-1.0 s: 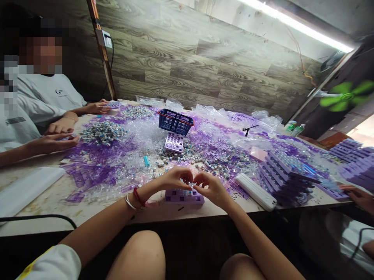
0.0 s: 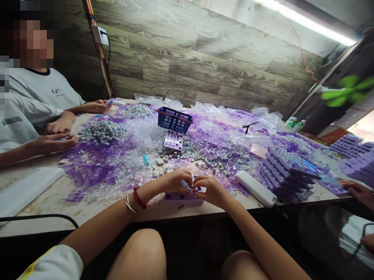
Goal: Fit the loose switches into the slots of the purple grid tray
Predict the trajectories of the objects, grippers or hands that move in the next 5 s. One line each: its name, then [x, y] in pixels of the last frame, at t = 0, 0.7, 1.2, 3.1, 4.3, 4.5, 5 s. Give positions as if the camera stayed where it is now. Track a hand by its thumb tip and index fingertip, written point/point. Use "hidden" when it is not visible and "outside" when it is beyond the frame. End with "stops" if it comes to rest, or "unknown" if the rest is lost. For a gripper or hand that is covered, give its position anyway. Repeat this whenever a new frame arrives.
purple grid tray: [184, 194] [184, 194] [184, 194] [188, 186] stops
left hand: [192, 194]/[190, 189] [191, 191]/[187, 193] [190, 203]/[192, 178] [189, 197]/[199, 169] [188, 197]/[202, 170] stops
right hand: [195, 190]/[192, 193] [193, 191]/[193, 197] [195, 192]/[195, 198] [192, 187]/[203, 169] [191, 186]/[190, 171] [192, 189]/[191, 170] [189, 192]/[186, 180]

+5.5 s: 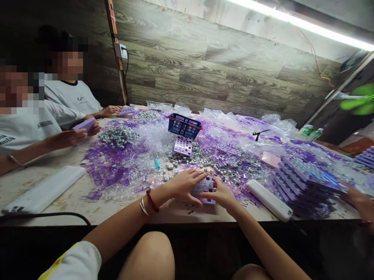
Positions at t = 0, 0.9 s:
left hand: [202, 200]/[209, 174] [183, 170]/[185, 169]
right hand: [201, 195]/[202, 178] [219, 180]/[218, 176]

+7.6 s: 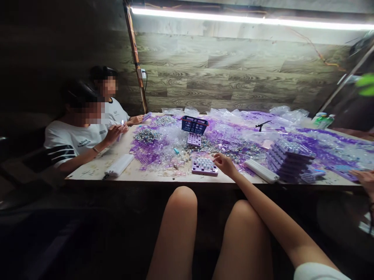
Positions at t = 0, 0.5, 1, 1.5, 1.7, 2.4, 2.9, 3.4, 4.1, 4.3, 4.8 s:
right hand: [216, 161]/[213, 158] [219, 163]/[215, 160] [218, 156]/[218, 154] [214, 162]/[211, 161] [213, 162]/[211, 161] [217, 166]/[213, 166] [215, 164]/[212, 163] [214, 165]/[213, 165] stops

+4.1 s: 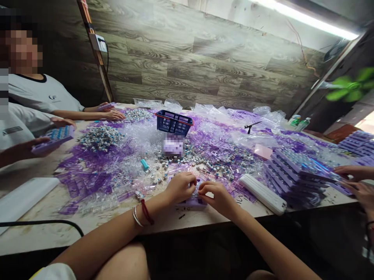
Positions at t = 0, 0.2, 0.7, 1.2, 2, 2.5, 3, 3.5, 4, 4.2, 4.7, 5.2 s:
left hand: [192, 185]/[195, 188] [192, 185]/[195, 188] [192, 185]/[195, 187] [192, 185]/[196, 187] [192, 185]/[195, 188] [199, 197]/[197, 190] [200, 196]/[196, 192] [202, 193]/[195, 189] [205, 200]/[193, 191] [204, 203]/[196, 191] [200, 198]/[198, 189] [197, 195]/[198, 191]
right hand: [200, 194]/[199, 198] [200, 195]/[199, 200] [200, 194]/[203, 197] [201, 194]/[202, 198] [201, 192]/[199, 200] [201, 195]/[198, 202] [203, 193]/[199, 193] [199, 193]/[200, 192] [199, 196]/[197, 193] [202, 192]/[200, 190] [200, 194]/[198, 192] [200, 195]/[198, 194]

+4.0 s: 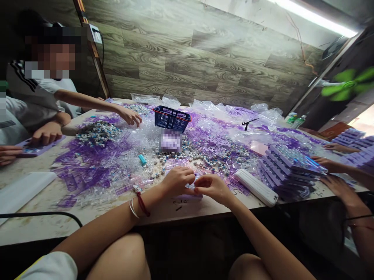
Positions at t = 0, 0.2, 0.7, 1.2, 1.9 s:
left hand: [201, 193]/[190, 185] [200, 196]/[192, 185] [196, 191]/[194, 183] [194, 189]/[194, 185] [192, 187]/[193, 185]

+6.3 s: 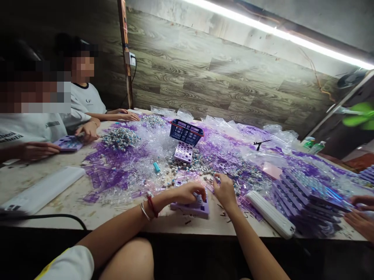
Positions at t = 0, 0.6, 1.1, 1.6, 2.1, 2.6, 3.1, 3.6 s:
small keyboard switch: hidden [183, 164] [178, 169] [173, 174] [178, 179] [179, 180] [179, 182] [183, 187]
small keyboard switch: [217, 179] [210, 181] [199, 187] [172, 197] [176, 199] [177, 201] [177, 202] hidden
left hand: [191, 198]/[203, 201] [177, 166]/[182, 168] [152, 177]/[156, 179] [176, 179]/[175, 176] [178, 183]/[178, 181] [178, 183]/[179, 181] [178, 185]/[179, 182] [181, 193]/[181, 187]
right hand: [216, 179]/[213, 174] [212, 180]/[209, 178] [200, 187]/[197, 187] [175, 203]/[169, 197] [180, 202]/[173, 202] [181, 202]/[174, 205] [181, 203]/[173, 204] [187, 199]/[185, 190]

